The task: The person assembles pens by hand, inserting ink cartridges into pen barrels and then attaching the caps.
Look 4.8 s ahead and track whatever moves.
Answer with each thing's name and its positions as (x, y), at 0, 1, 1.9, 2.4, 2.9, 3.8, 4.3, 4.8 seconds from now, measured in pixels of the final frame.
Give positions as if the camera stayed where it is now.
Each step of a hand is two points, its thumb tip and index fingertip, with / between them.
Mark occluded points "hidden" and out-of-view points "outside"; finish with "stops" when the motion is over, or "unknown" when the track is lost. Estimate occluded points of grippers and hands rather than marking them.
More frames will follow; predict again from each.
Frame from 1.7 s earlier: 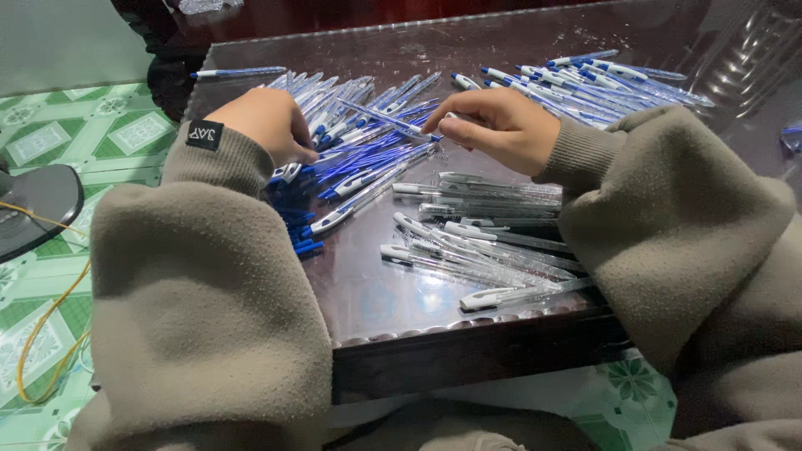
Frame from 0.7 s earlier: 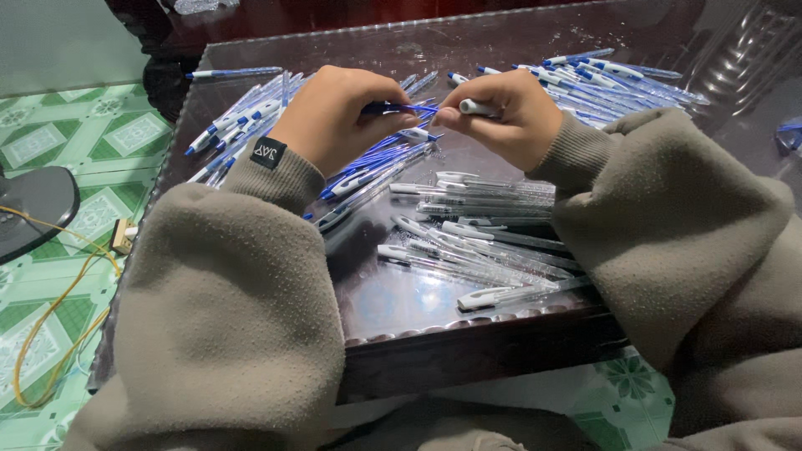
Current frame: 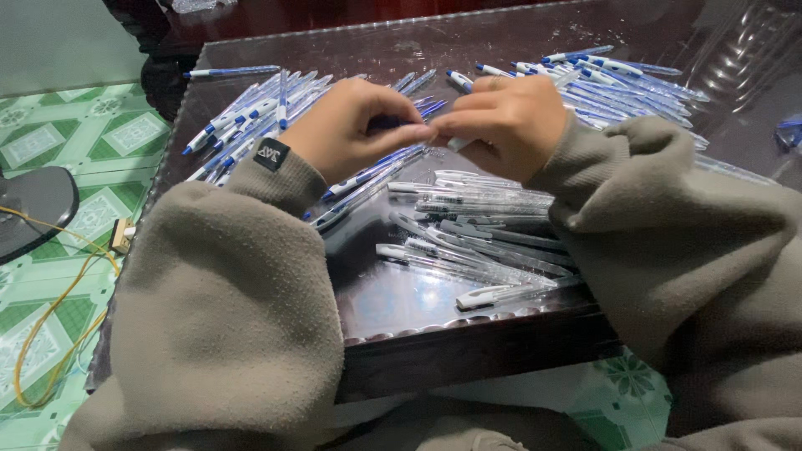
clear pen barrel with white grip: (464, 143) (495, 102) (485, 87) (498, 82) (494, 85) (459, 106) (467, 101) (571, 57)
blue ink refill: hidden (431, 91) (430, 79) (419, 81) (412, 78) hidden hidden hidden
blue pen cap: hidden (363, 94) (339, 93) (330, 88) (320, 86) hidden hidden hidden
left hand: (437, 137)/(427, 145) (419, 98)/(433, 81) (393, 86)/(386, 97) (383, 83)/(374, 95) (373, 80)/(367, 91) (428, 77)/(438, 46) (414, 115)/(395, 136) (406, 144)/(379, 128)
right hand: (444, 133)/(432, 141) (445, 101)/(448, 96) (451, 98)/(446, 76) (455, 88)/(447, 74) (452, 92)/(446, 76) (434, 113)/(430, 88) (444, 110)/(439, 91) (552, 61)/(558, 56)

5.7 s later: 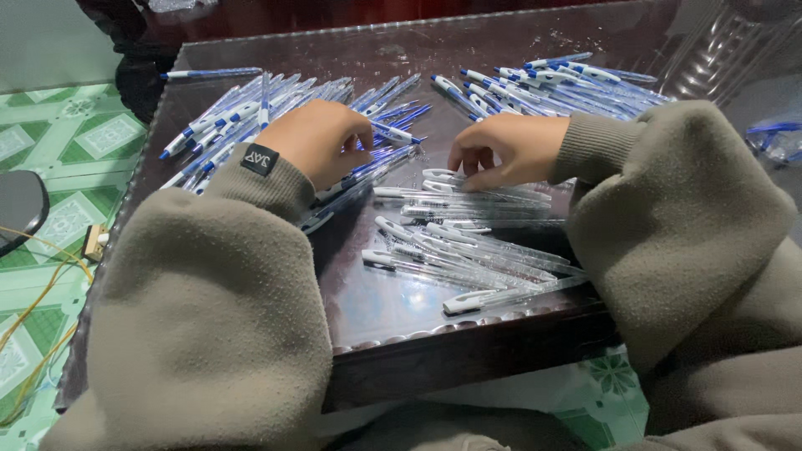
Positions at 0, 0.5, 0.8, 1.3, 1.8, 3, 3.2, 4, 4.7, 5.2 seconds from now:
clear pen barrel with white grip: (482, 184) (485, 70) (496, 72) (485, 106) (485, 121) (476, 118) (476, 119) (464, 125) (460, 128) (461, 131)
left hand: (365, 155)/(367, 151) (407, 159)/(418, 146) (411, 163)/(407, 160) (421, 110)/(431, 103) (428, 127)/(424, 119) (368, 117)/(361, 123) (374, 118)/(370, 125) (370, 55)/(354, 78) (250, 196)/(245, 183) (252, 193)/(249, 181)
right hand: (466, 187)/(456, 174) (484, 63)/(489, 53) (499, 50)/(502, 45) (468, 117)/(450, 113) (457, 134)/(428, 120) (453, 129)/(435, 123) (450, 130)/(433, 124) (431, 132)/(410, 117) (431, 140)/(409, 124) (430, 136)/(400, 132)

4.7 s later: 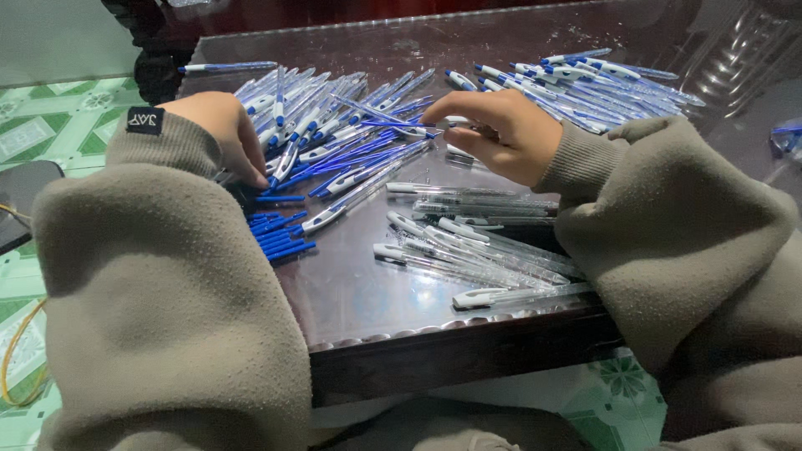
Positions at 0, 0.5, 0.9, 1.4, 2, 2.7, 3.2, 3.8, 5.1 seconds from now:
clear pen barrel with white grip: (476, 124) (477, 127) (480, 132) (479, 128) (483, 124) (483, 122) (476, 130) (467, 140) (563, 71)
blue ink refill: hidden hidden hidden (414, 131) (402, 127) (400, 123) (409, 119) hidden hidden
blue pen cap: hidden hidden (270, 155) (339, 132) (345, 127) (341, 125) (370, 121) (420, 132) (509, 68)
left hand: (265, 189)/(260, 176) (267, 187)/(264, 175) (253, 170)/(240, 163) (312, 135)/(315, 132) (321, 135)/(318, 135) (317, 135)/(317, 130) (346, 132)/(339, 128) (417, 147)/(414, 144) (266, 120)/(241, 123)
right hand: (446, 136)/(424, 120) (445, 132)/(415, 127) (449, 144)/(422, 133) (447, 139)/(422, 127) (447, 135)/(427, 120) (448, 133)/(428, 119) (459, 119)/(427, 114) (448, 148)/(421, 111) (526, 88)/(532, 66)

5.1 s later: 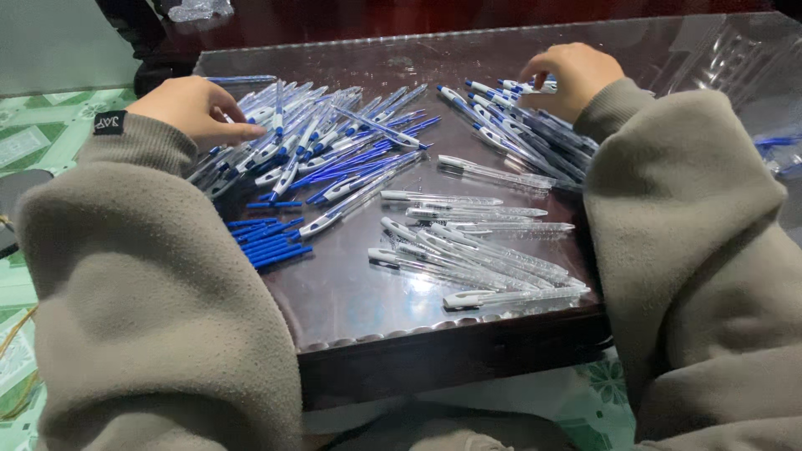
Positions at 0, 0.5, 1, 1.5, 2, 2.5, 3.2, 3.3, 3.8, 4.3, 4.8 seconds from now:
clear pen barrel with white grip: (499, 173) (496, 170) (481, 144) (469, 154) (470, 152) (470, 133) (471, 124) (470, 130) (472, 139) (468, 148) (468, 152)
left hand: (268, 130)/(243, 133) (334, 141)/(318, 142) (416, 190)/(408, 178) (412, 167)/(407, 161) (416, 162)/(412, 153) (433, 147)/(414, 123) (327, 175)/(312, 165) (331, 183)/(317, 174) (324, 177)/(322, 170) (334, 158)/(322, 157) (333, 158)/(327, 158)
right hand: (517, 103)/(523, 82) (462, 156)/(457, 151) (457, 131)/(454, 134) (452, 150)/(442, 157) (451, 152)/(438, 156) (446, 139)/(424, 134) (446, 120)/(441, 132) (443, 128)/(440, 138) (439, 133)/(437, 144) (441, 159)/(430, 151) (441, 164)/(427, 155)

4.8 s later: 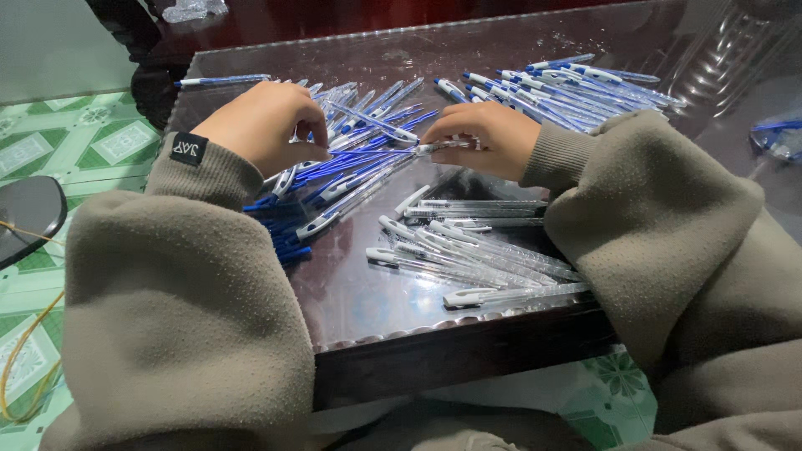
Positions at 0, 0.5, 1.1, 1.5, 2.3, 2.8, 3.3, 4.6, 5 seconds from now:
clear pen barrel with white grip: (464, 145) (457, 152) (447, 149) (445, 151) (441, 156) (442, 157) (441, 153) (443, 140) (449, 139)
blue pen cap: hidden hidden (277, 206) (282, 206) (373, 160) (374, 160) (373, 158) (382, 144) (388, 128)
left hand: (326, 156)/(320, 156) (399, 160)/(391, 155) (274, 219)/(277, 205) (281, 211)/(291, 199) (367, 166)/(374, 160) (375, 167)/(387, 158) (377, 165)/(391, 154) (395, 159)/(392, 148) (387, 140)/(341, 138)
right hand: (435, 158)/(421, 149) (424, 167)/(411, 153) (430, 146)/(408, 147) (427, 150)/(406, 152) (425, 154)/(403, 155) (423, 154)/(401, 155) (427, 150)/(404, 151) (430, 138)/(418, 132) (437, 141)/(408, 118)

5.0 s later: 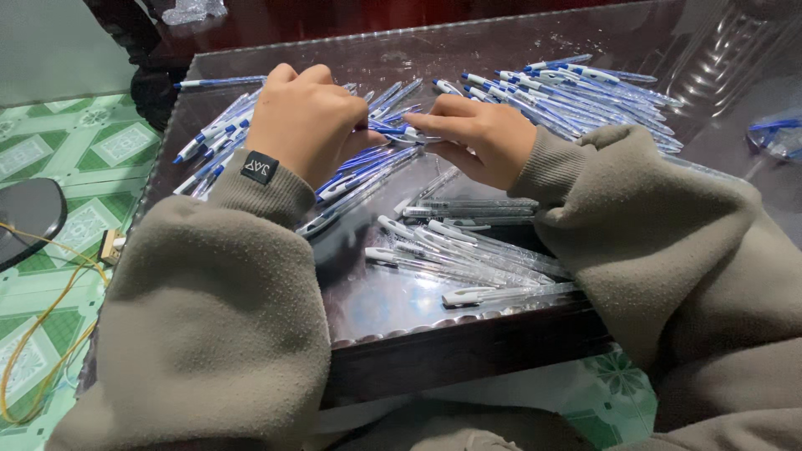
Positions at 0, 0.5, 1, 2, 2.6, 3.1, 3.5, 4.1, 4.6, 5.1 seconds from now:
clear pen barrel with white grip: (446, 140) (451, 141) (448, 148) (453, 148) (452, 148) (454, 146) (519, 103) hidden hidden hidden
blue pen cap: (386, 129) (390, 140) (393, 153) hidden hidden hidden hidden hidden hidden hidden
clear pen barrel with white grip: (435, 184) (435, 184) (435, 184) (435, 184) (435, 184) (435, 184) (435, 184) (419, 179) (415, 185) (410, 180)
left hand: (385, 142)/(339, 140) (383, 151)/(367, 150) (391, 161)/(376, 151) (407, 152)/(396, 174) (407, 168)/(384, 150) (411, 180)/(390, 157) (391, 163)/(363, 152) (379, 164)/(371, 152) stops
right hand: (435, 142)/(405, 119) (427, 148)/(421, 133) (429, 153)/(416, 142) (423, 150)/(410, 138) (427, 155)/(417, 138) (429, 152)/(418, 141) (487, 113)/(505, 100) (439, 179)/(429, 162) (433, 175)/(440, 164) (435, 176)/(443, 163)

